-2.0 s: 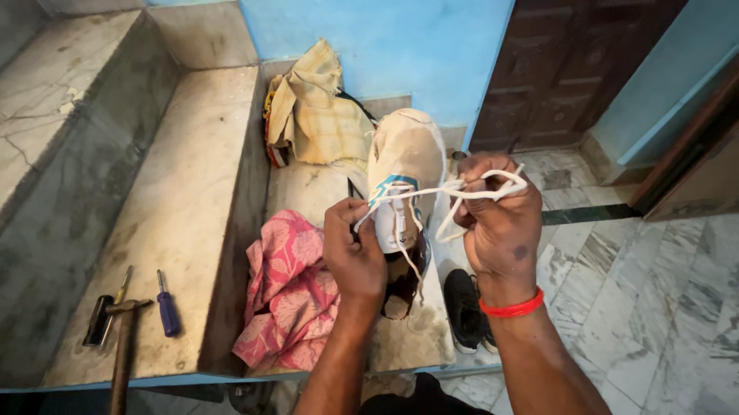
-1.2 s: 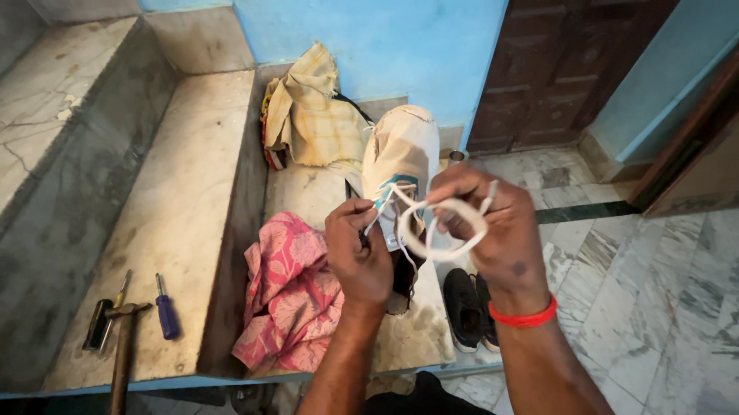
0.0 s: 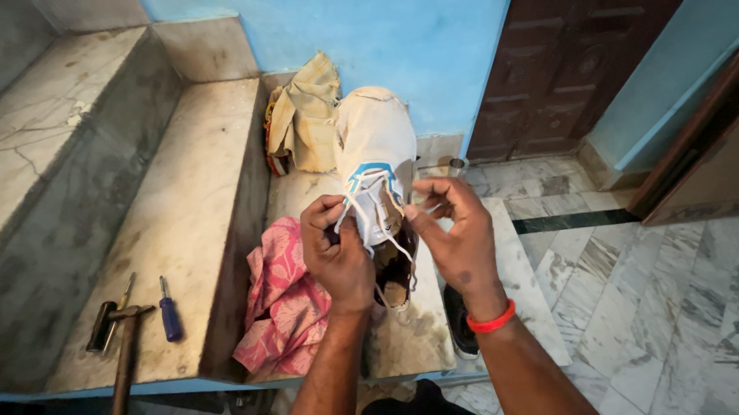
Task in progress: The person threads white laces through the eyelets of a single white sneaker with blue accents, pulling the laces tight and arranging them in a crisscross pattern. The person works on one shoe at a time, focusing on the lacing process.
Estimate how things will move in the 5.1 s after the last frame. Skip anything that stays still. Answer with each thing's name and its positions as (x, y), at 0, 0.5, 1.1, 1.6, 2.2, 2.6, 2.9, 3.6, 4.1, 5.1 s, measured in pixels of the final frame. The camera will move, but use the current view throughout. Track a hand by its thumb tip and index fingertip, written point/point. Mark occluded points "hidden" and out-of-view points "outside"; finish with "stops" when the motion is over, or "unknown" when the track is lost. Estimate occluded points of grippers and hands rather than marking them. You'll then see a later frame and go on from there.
white sneaker with blue accents: (376, 188) (379, 187) (413, 178) (419, 170) (417, 169) (408, 164) (388, 146) (388, 146) (398, 194) (384, 141)
white shoelace: (376, 213) (369, 213) (405, 205) (413, 189) (411, 189) (438, 234) (448, 236) (420, 220) (385, 190) (405, 237)
left hand: (349, 214)/(344, 210) (351, 217)/(344, 214) (376, 237)/(375, 211) (434, 259)/(441, 228) (424, 254)/(436, 226) (442, 236)/(457, 223) (449, 201)/(457, 177) (407, 194)/(409, 175) (356, 133)/(363, 118) (433, 170)/(431, 168)
right hand: (406, 209)/(416, 182) (410, 220)/(412, 181) (455, 210)/(450, 191) (456, 207)/(456, 188) (456, 209)/(456, 189) (429, 217)/(445, 202) (427, 219)/(439, 208) (430, 227)/(460, 197) (431, 227)/(421, 218) (414, 224)/(420, 198)

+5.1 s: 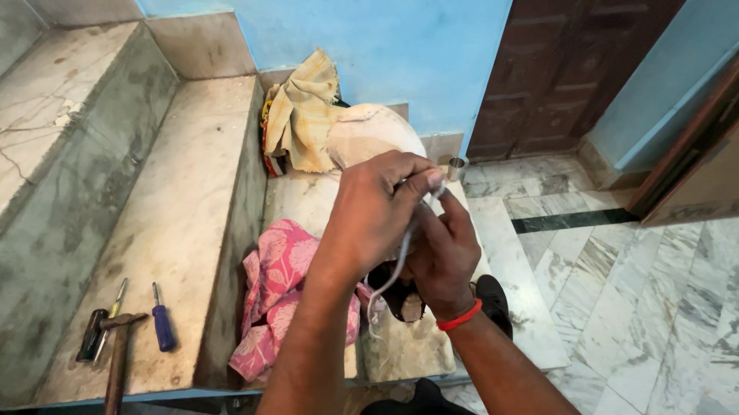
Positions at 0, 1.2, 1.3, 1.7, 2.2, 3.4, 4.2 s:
white sneaker with blue accents: (383, 144) (408, 184) (401, 194) (397, 190) (397, 200) (388, 171) (392, 163)
white shoelace: (406, 242) (408, 189) (389, 183) (366, 195) (401, 143) (398, 190) (387, 160)
left hand: (434, 175)/(431, 172) (394, 183)/(402, 176) (324, 149)/(339, 145) (317, 158)/(321, 164) (364, 137)/(371, 146) (430, 211)/(425, 199) (416, 187)/(407, 183)
right hand: (415, 228)/(421, 202) (438, 224)/(425, 200) (442, 226)/(425, 201) (439, 216)/(430, 198) (431, 222)/(425, 208) (419, 216)/(429, 190) (436, 222)/(434, 213)

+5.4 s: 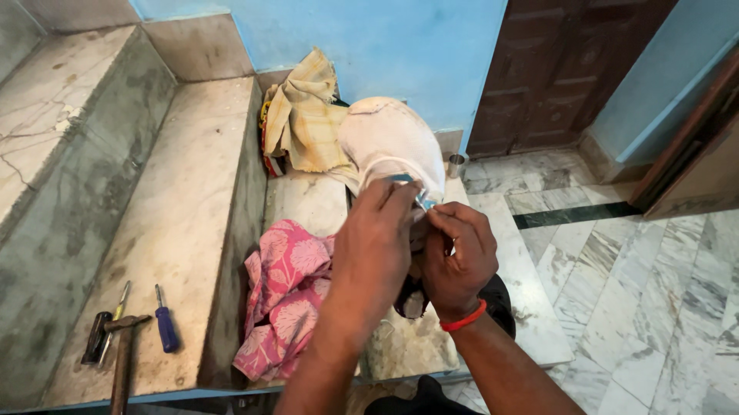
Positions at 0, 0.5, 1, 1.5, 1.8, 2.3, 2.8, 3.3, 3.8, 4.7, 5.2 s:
white sneaker with blue accents: (395, 167) (398, 173) (438, 169) (431, 163) (427, 164) (457, 158) (450, 161) (446, 156) (437, 162) (446, 159) (441, 159)
white shoelace: (404, 179) (399, 187) (439, 214) (443, 200) (438, 199) (445, 205) (441, 196) (440, 181) (431, 189) (451, 186) (448, 188)
left hand: (411, 213)/(414, 189) (425, 215)/(418, 208) (376, 341)/(375, 344) (430, 248)/(428, 230) (439, 217)/(438, 206) (394, 314)/(385, 320) (407, 273)/(401, 271) (441, 228)/(439, 210) (415, 226)/(390, 200) (436, 228)/(432, 214) (425, 240)/(431, 227)
right hand: (442, 222)/(436, 212) (440, 215)/(439, 212) (473, 199)/(476, 191) (467, 205)/(468, 196) (456, 207)/(460, 205) (493, 196)/(492, 190) (481, 197)/(480, 196) (471, 206)/(472, 207) (470, 206)/(469, 210) (440, 213)/(450, 199) (445, 210)/(448, 206)

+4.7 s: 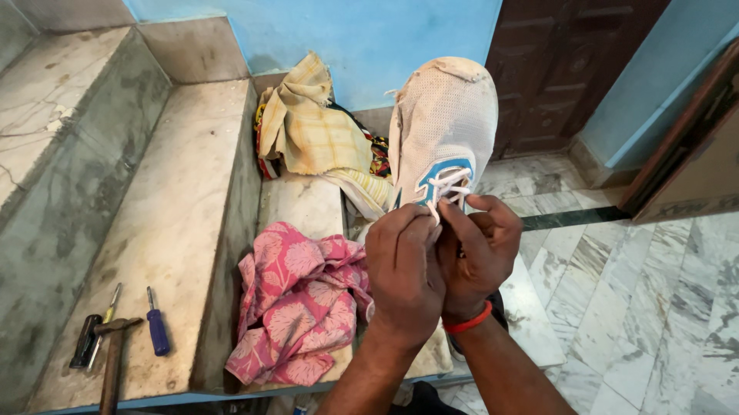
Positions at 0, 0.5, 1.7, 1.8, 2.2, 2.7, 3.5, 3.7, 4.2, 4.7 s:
white sneaker with blue accents: (443, 161) (439, 161) (456, 155) (458, 155) (464, 164) (470, 167) (444, 170) (444, 158) (431, 167) (431, 158)
white shoelace: (448, 188) (446, 190) (448, 190) (448, 190) (421, 218) (347, 212) (412, 216) (405, 216) (398, 198) (453, 205)
left hand: (434, 230)/(430, 215) (423, 242)/(430, 228) (434, 247)/(422, 226) (439, 248)/(429, 232) (342, 246)/(371, 268) (21, 273)/(57, 256) (410, 170)/(427, 168) (420, 177)/(431, 177) (390, 187)/(416, 166) (445, 227)/(458, 206)
right hand: (437, 215)/(447, 201) (442, 212)/(445, 208) (465, 210)/(462, 209) (468, 210)/(464, 209) (469, 204)/(469, 201) (483, 202)/(478, 198) (456, 208)/(456, 207) (444, 213)/(451, 213) (446, 208)/(455, 203) (453, 218)/(465, 211)

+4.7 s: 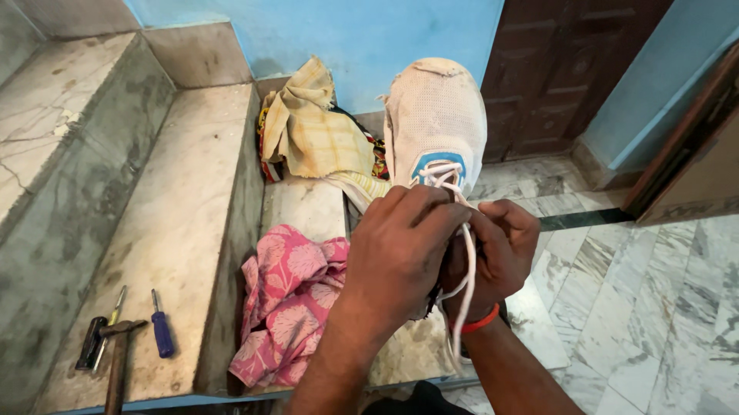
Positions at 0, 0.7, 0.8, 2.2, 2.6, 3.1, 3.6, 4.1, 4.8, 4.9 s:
white sneaker with blue accents: (434, 161) (428, 168) (430, 168) (438, 164) (442, 167) (431, 169) (427, 170) (420, 173) stops
white shoelace: (456, 207) (421, 216) (418, 216) (429, 215) (431, 216) (424, 211) (418, 206) (402, 219) (401, 224) (400, 225)
left hand: (448, 230)/(461, 209) (396, 234)/(406, 213) (394, 230)/(403, 209) (425, 233)/(406, 203) (412, 240)/(397, 206) (409, 231)/(401, 211) (402, 234)/(394, 213) (385, 227)/(372, 210) (382, 224)/(366, 208) (378, 222)/(362, 208)
right hand: (456, 221)/(468, 214) (453, 211)/(462, 209) (453, 213)/(462, 210) (454, 215)/(465, 211) (459, 211)/(467, 211) (437, 220)/(441, 216) (426, 222)/(430, 217) (423, 235)/(424, 220) (418, 240)/(423, 239) (426, 247)/(427, 244)

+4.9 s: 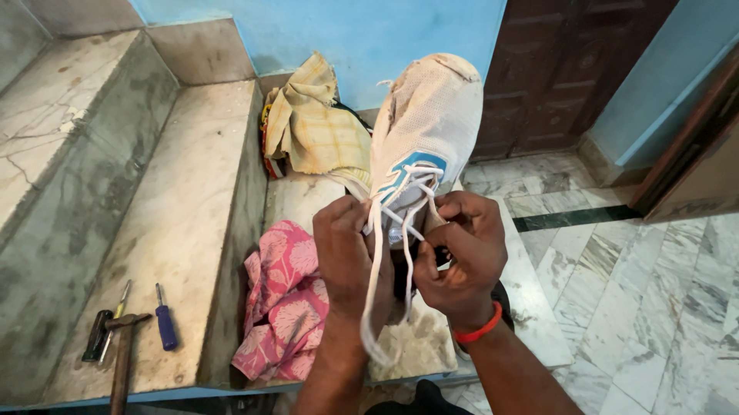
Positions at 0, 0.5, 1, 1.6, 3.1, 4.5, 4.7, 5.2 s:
white sneaker with blue accents: (420, 171) (420, 170) (416, 169) (400, 169) (359, 157) (348, 151) (377, 157) (385, 176)
white shoelace: (400, 219) (399, 213) (396, 212) (372, 218) (342, 206) (334, 187) (361, 189) (380, 197)
left hand: (377, 216)/(360, 203) (390, 230)/(374, 209) (386, 226)/(368, 208) (361, 219)/(351, 202) (326, 210)/(316, 199) (311, 203)/(299, 197) (335, 213)/(324, 203) (365, 229)/(379, 215)
right hand: (425, 241)/(426, 238) (408, 228)/(425, 200) (410, 221)/(422, 203) (422, 254)/(429, 255) (383, 260)/(402, 244) (387, 254)/(414, 215) (383, 225)/(408, 196) (419, 222)/(429, 204)

